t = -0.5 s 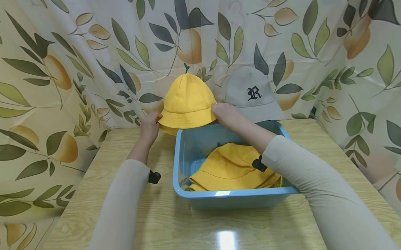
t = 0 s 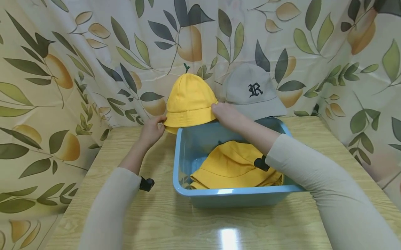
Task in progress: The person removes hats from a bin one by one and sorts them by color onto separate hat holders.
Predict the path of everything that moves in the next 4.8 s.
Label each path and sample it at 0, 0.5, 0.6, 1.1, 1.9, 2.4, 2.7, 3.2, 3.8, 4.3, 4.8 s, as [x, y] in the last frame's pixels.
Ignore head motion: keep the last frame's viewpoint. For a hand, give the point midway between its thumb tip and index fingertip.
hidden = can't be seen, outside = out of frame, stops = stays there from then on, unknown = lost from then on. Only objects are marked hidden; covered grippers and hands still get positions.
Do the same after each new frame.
yellow bucket hat: [233, 165] [233, 165] [233, 165] [233, 165] [233, 165] [233, 165] [236, 164] [235, 165] [234, 150] [242, 128] [238, 124]
left hand: [173, 122] [182, 123] [186, 126] [198, 145] [206, 163] [205, 165] unknown
right hand: [224, 112] [221, 114] [221, 113] [216, 121] [228, 142] [242, 151] [248, 152] [244, 148] [245, 133] [239, 106] [232, 93]

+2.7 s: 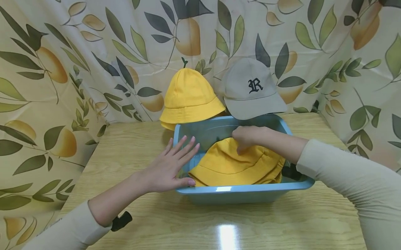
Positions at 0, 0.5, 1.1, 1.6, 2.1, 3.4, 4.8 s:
yellow bucket hat: [235, 162] [233, 162] [232, 147] [240, 125] [235, 121] [195, 106] [154, 40]
right hand: [247, 149] [243, 146] [244, 130] [239, 102] [231, 89] [240, 126] [216, 42]

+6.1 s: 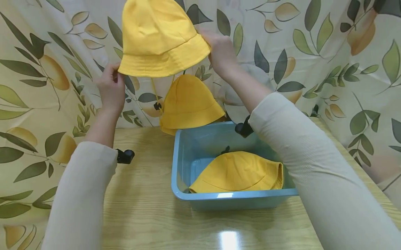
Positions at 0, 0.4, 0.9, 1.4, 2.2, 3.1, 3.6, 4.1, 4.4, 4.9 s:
yellow bucket hat: [160, 39] [176, 54] [178, 76] [185, 94] [187, 99] stops
left hand: [130, 67] [153, 80] [158, 98] [167, 113] [169, 120] [176, 127] [185, 145] [194, 167] [199, 176] [205, 178]
right hand: [208, 43] [218, 58] [220, 84] [226, 103] [227, 109] [224, 115] [216, 126] [211, 138] [209, 149] [214, 165]

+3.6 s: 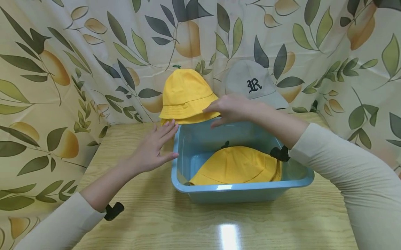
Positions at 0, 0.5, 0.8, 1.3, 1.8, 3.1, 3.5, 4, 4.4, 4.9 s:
yellow bucket hat: [236, 167] [236, 167] [236, 167] [236, 167] [231, 170] [236, 157] [236, 150] [222, 143] [215, 131] [191, 108]
left hand: [185, 140] [194, 161] [199, 170] [204, 172] [205, 173] [204, 171] [203, 170] [206, 162] [202, 152] [190, 130]
right hand: [215, 121] [211, 134] [209, 144] [214, 160] [216, 166] [234, 139] [241, 128] [235, 123] unknown

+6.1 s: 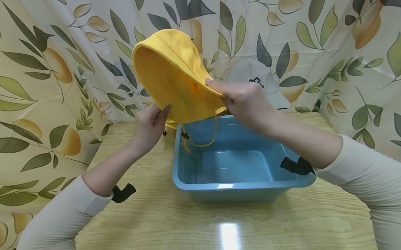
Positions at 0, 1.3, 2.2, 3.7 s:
yellow bucket hat: [177, 76] [152, 35] [177, 48] hidden
left hand: [177, 109] [105, 52] [155, 70] unknown
right hand: [218, 89] [211, 40] [221, 54] unknown

